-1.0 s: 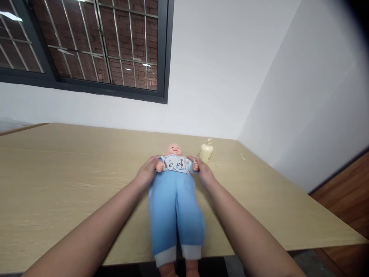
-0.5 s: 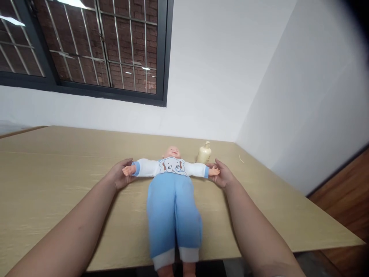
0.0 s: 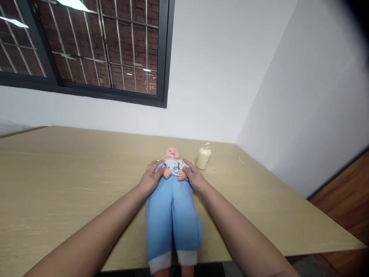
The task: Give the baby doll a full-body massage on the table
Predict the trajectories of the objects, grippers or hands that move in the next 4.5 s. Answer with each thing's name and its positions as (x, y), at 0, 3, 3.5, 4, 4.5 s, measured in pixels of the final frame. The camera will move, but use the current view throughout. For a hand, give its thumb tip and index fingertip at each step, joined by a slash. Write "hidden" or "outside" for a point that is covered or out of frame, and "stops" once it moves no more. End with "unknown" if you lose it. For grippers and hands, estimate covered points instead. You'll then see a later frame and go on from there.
right hand: (184, 167)/(182, 160) (182, 168)/(185, 159) (205, 159)/(193, 164) (198, 162)/(196, 159) (196, 165)/(196, 162)

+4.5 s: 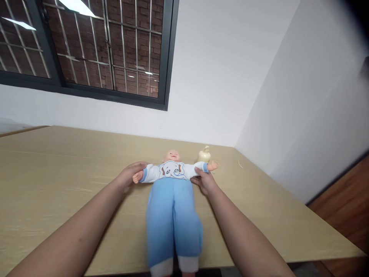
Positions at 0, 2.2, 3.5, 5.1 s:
baby doll in blue overalls: (172, 185) (180, 184) stops
right hand: (195, 168)/(195, 165) (220, 161)/(206, 160) (195, 169)/(193, 160) (195, 168)/(198, 160)

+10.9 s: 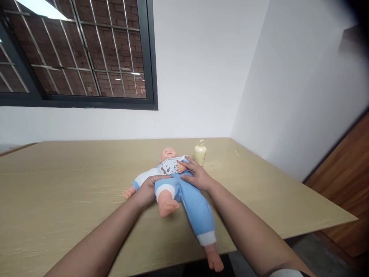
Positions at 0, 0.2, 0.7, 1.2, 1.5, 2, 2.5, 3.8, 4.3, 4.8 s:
baby doll in blue overalls: (175, 179) (175, 178) (175, 178) (165, 179) (161, 180) (161, 180) (165, 178) (163, 177) stops
right hand: (183, 176)/(181, 161) (191, 163)/(193, 153) (189, 183)/(185, 177) (185, 181)/(184, 178) (172, 216)/(156, 189) (173, 209)/(158, 182) (180, 182)/(169, 174) (172, 188)/(161, 178) (168, 194)/(158, 184) (161, 226)/(145, 213)

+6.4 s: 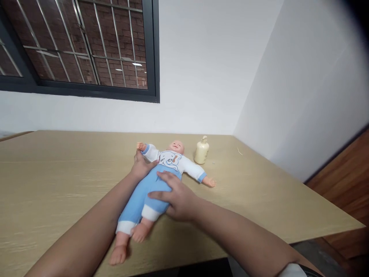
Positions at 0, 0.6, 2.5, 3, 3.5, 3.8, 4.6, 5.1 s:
right hand: (165, 205)/(151, 197) (172, 183)/(160, 176) (171, 189)/(162, 177) (161, 220)/(146, 214) (172, 188)/(161, 179) (169, 185)/(160, 177) (161, 223)/(146, 218) (171, 194)/(158, 187)

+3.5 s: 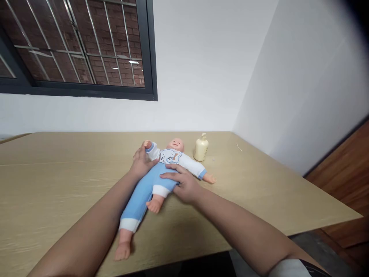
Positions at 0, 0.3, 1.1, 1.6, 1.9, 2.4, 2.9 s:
left hand: (158, 159)/(146, 143) (159, 159)/(161, 150) (156, 160)/(134, 152) (158, 158)/(145, 145) (161, 159)/(161, 149) (157, 159)/(138, 151) (152, 163)/(146, 166)
right hand: (173, 185)/(161, 178) (170, 183)/(159, 176) (163, 220)/(147, 216) (172, 191)/(158, 185) (177, 177)/(168, 169) (173, 202)/(156, 185) (169, 207)/(160, 180)

